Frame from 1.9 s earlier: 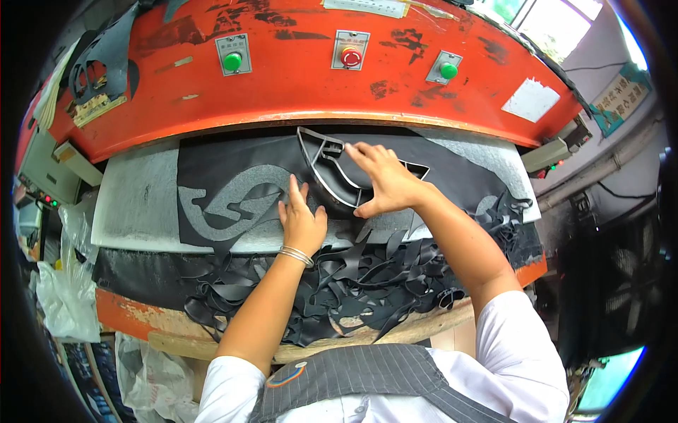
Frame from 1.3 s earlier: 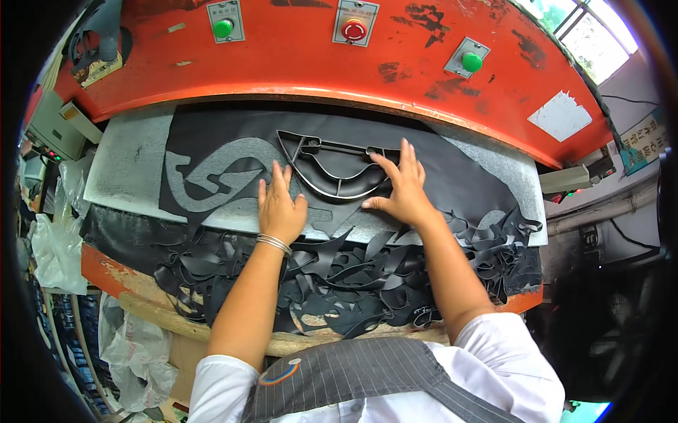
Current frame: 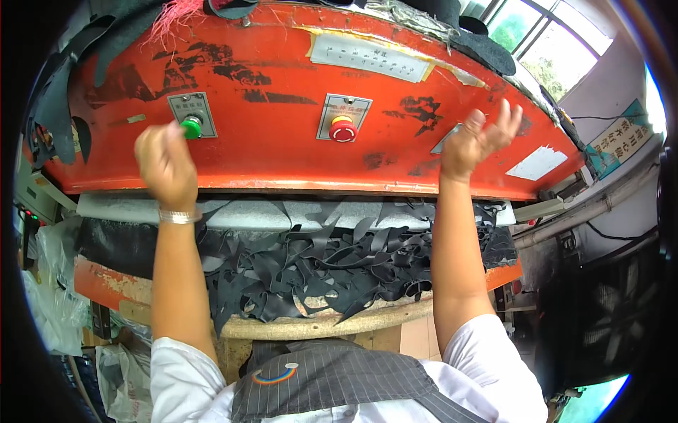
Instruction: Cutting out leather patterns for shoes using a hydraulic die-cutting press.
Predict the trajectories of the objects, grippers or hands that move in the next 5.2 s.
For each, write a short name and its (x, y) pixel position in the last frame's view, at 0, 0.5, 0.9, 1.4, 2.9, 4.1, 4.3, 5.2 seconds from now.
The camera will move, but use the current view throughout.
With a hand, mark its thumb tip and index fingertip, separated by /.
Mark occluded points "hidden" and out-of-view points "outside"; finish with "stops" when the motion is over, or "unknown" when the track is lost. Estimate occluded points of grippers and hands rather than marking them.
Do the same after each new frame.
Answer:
large curved cutting die: hidden hidden hidden (335, 176) (377, 147) (404, 162) stops
sliding press table with cutting board: (302, 233) (297, 243) (306, 236) (333, 233) (333, 233) (333, 233) (333, 233) (339, 237)
left hand: (175, 122)/(180, 128) (323, 347)/(313, 338) (328, 331)/(314, 323) (328, 227)/(322, 209) (306, 169)/(305, 163) (195, 136)/(179, 125) (168, 100)/(129, 99) (361, 316)/(351, 314)
right hand: (474, 110)/(503, 101) (358, 352)/(346, 329) (365, 333)/(358, 310) (302, 187)/(295, 183) (402, 186)/(403, 160) (430, 197)/(441, 177) (454, 143)/(466, 137) (378, 320)/(375, 312)

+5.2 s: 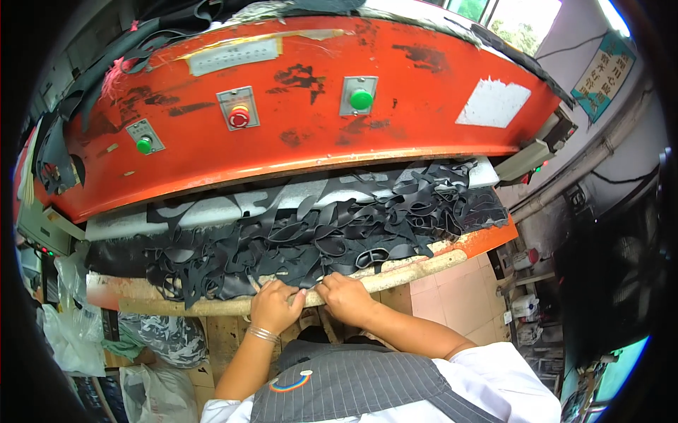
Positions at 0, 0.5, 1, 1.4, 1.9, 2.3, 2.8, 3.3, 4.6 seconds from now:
large curved cutting die: (327, 136) (327, 136) (318, 140) (345, 103) (418, 81) (388, 135) (377, 151) (374, 147) (380, 150)
sliding press table with cutting board: (297, 224) (339, 202) stops
left hand: (303, 293)/(296, 292) (290, 140)/(286, 132) (277, 134)/(275, 132) (266, 108)/(273, 93) (376, 137)/(377, 126) (351, 163)/(340, 138) (352, 161)/(337, 138) (351, 159)/(342, 140) (352, 166)/(340, 141)
right hand: (327, 299)/(323, 291) (366, 182)/(370, 162) (367, 212)/(360, 189) (358, 187)/(347, 175) (429, 82)/(420, 86) (374, 127)/(378, 135) (364, 141)/(368, 146) (371, 138)/(371, 133) (411, 165)/(417, 146)

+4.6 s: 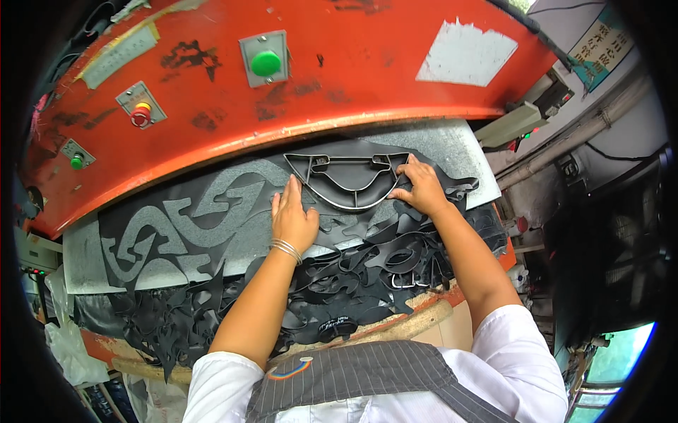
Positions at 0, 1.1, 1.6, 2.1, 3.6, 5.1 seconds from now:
large curved cutting die: (347, 180) hidden (348, 186) (348, 186) (292, 362) (283, 416)
sliding press table with cutting board: (297, 259) (278, 327) (297, 287) hidden hidden hidden
cut black leather pieces: hidden hidden hidden hidden (341, 383) outside
left hand: (309, 211)/(290, 177) (279, 370)/(278, 367) (307, 368)/(294, 363) (270, 173)/(268, 154) (293, 410)/(309, 374) outside
right hand: (389, 199)/(398, 168) (366, 363)/(368, 338) (372, 355)/(371, 334) (337, 222)/(331, 179) outside/(340, 393) outside

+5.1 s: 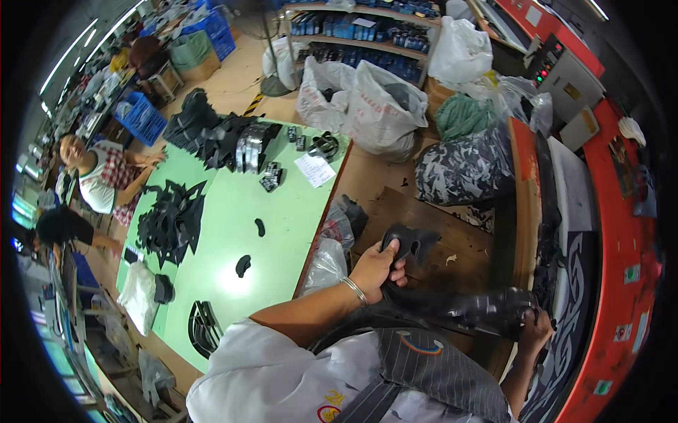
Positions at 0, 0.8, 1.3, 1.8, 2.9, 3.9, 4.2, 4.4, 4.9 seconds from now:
large curved cutting die: (482, 310) (470, 325) (586, 315) (529, 277) (556, 290) (554, 291) (556, 292) (558, 289) (560, 288)
medium triangular cutting die: hidden hidden hidden hidden outside (534, 382) (532, 382) (535, 382) hidden
cut black leather pieces: (409, 249) (416, 272) (256, 207) hidden hidden hidden hidden hidden hidden
left hand: (396, 238)/(396, 248) (424, 246)/(417, 268) (230, 194)/(225, 195) (322, 146)/(328, 148) (550, 299)/(555, 293) (550, 295)/(552, 288) (550, 297)/(553, 292) (551, 297)/(554, 291) (593, 260)/(589, 257)
right hand: (534, 314)/(534, 309) (535, 306)/(534, 302) (585, 311)/(587, 301) (536, 305)/(532, 306) outside (542, 396)/(552, 393) (540, 397)/(551, 393) (541, 396)/(552, 392) (574, 377)/(577, 379)

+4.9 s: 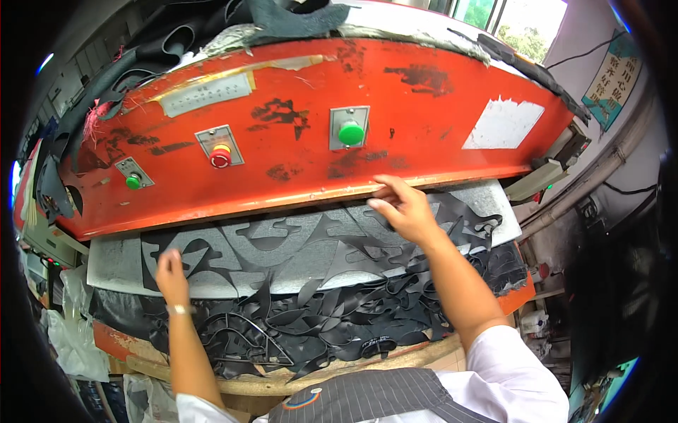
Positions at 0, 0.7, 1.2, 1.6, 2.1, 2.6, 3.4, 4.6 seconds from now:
medium triangular cutting die: hidden hidden (375, 199) (375, 199) (380, 195) (374, 202) (352, 315) (352, 321)
small oval cutting die: (375, 346) (375, 346) (366, 336) (440, 212) (479, 230) (457, 208) (465, 209) hidden
sliding press table with cutting board: (307, 286) (320, 296) (355, 275) (377, 264) (377, 264) (377, 264) (377, 264) (352, 278)
left hand: (174, 252)/(176, 254) (340, 383)/(338, 375) (352, 367)/(343, 367) (395, 224)/(385, 207) (402, 199)/(380, 171) (400, 209)/(380, 181) (366, 323)/(348, 293) (337, 370)/(332, 369)
right hand: (371, 204)/(376, 180) (378, 342)/(383, 330) (381, 344)/(385, 334) (450, 218)/(455, 215) (489, 238)/(492, 238) (462, 215)/(463, 197) (474, 217)/(477, 195) (451, 242)/(455, 239)

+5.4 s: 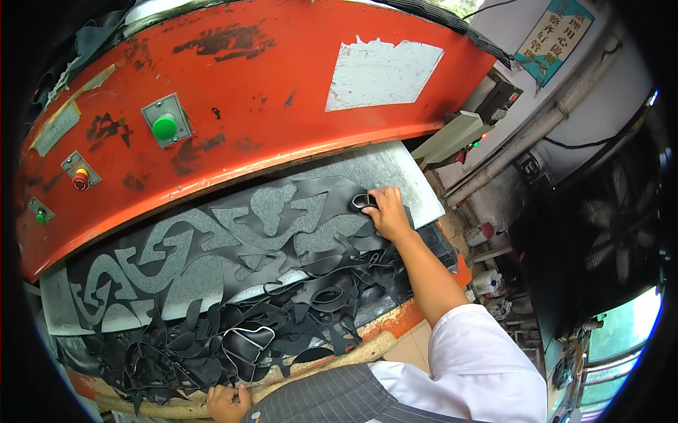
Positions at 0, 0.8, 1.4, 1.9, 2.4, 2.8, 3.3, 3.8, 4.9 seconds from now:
small oval cutting die: (364, 201) (352, 189) (350, 188) hidden hidden hidden (346, 194) (369, 194) (327, 186)
sliding press table with cutting board: (265, 286) (268, 285) (269, 280) (232, 312) (232, 312) (242, 298) (253, 279) (268, 288) (268, 288)
left hand: (239, 391)/(240, 388) (242, 383)/(241, 391) (237, 379)/(237, 386) (121, 315)/(110, 302) (74, 301)/(63, 285) (250, 398)/(247, 396) (250, 398)/(244, 392) (314, 197)/(316, 186) (278, 199)/(267, 181)
right hand: (365, 210)/(371, 193) (353, 201)/(339, 180) (355, 196)/(346, 175) (299, 237)/(298, 203) (195, 270)/(203, 246) (336, 382)/(330, 363) (350, 355)/(331, 334) (366, 208)/(363, 189) (344, 191)/(350, 162)

